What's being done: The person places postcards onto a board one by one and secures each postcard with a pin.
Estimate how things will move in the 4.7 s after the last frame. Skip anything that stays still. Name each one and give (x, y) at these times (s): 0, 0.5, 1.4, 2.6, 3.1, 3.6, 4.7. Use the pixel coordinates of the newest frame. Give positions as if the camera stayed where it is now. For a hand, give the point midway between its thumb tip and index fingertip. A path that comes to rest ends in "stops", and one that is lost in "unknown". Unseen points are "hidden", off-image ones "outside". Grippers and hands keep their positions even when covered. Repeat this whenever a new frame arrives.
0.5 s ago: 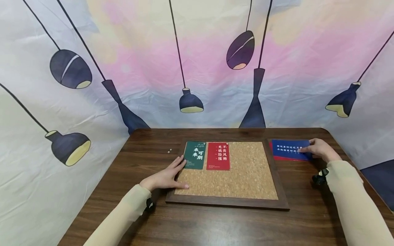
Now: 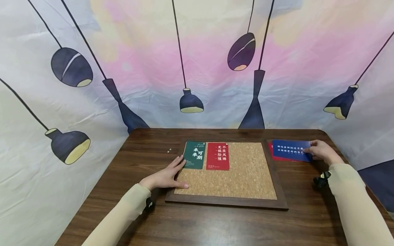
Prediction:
blue postcard: (291, 146) (293, 143) (272, 141) (250, 150) (247, 151) stops

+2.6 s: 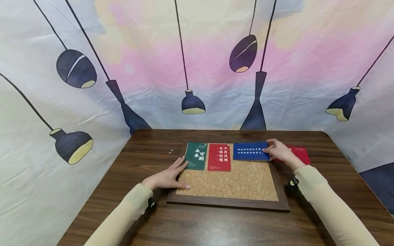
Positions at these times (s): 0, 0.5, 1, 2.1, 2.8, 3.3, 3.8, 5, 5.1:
right hand: (261, 146) (257, 147) (258, 146) (251, 157) (249, 164) stops

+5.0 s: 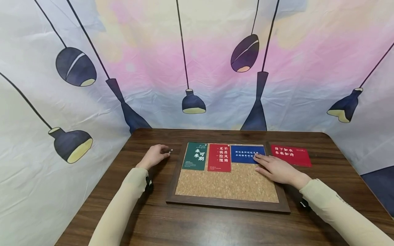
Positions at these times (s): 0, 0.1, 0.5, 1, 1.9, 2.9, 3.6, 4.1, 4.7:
left hand: (164, 152) (164, 152) (164, 153) (165, 153) (166, 149) (171, 150) (175, 148) (187, 140) (209, 134)

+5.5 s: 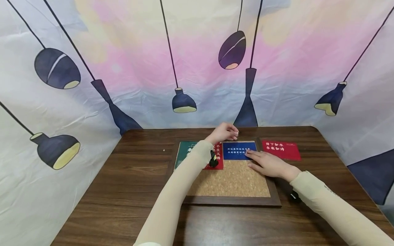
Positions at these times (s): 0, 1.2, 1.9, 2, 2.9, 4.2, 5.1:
left hand: (233, 133) (234, 142) (235, 141) (235, 141) (235, 142) (235, 142) (230, 149)

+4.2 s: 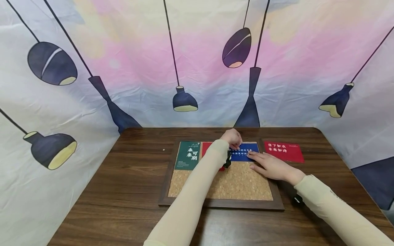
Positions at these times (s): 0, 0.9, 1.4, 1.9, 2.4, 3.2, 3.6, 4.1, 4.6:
left hand: (237, 143) (232, 150) (221, 156) (219, 158) (220, 159) stops

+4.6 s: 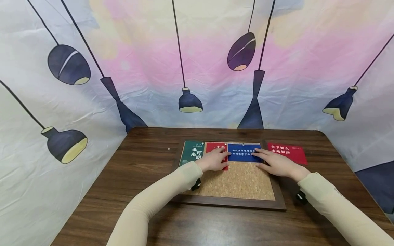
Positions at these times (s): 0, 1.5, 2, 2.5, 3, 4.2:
red postcard with horizontal text: (287, 153) (287, 153) (288, 154) (288, 154) (287, 153) (292, 143)
right hand: (251, 160) (293, 148) (296, 148) (296, 151) (296, 148) (304, 135)

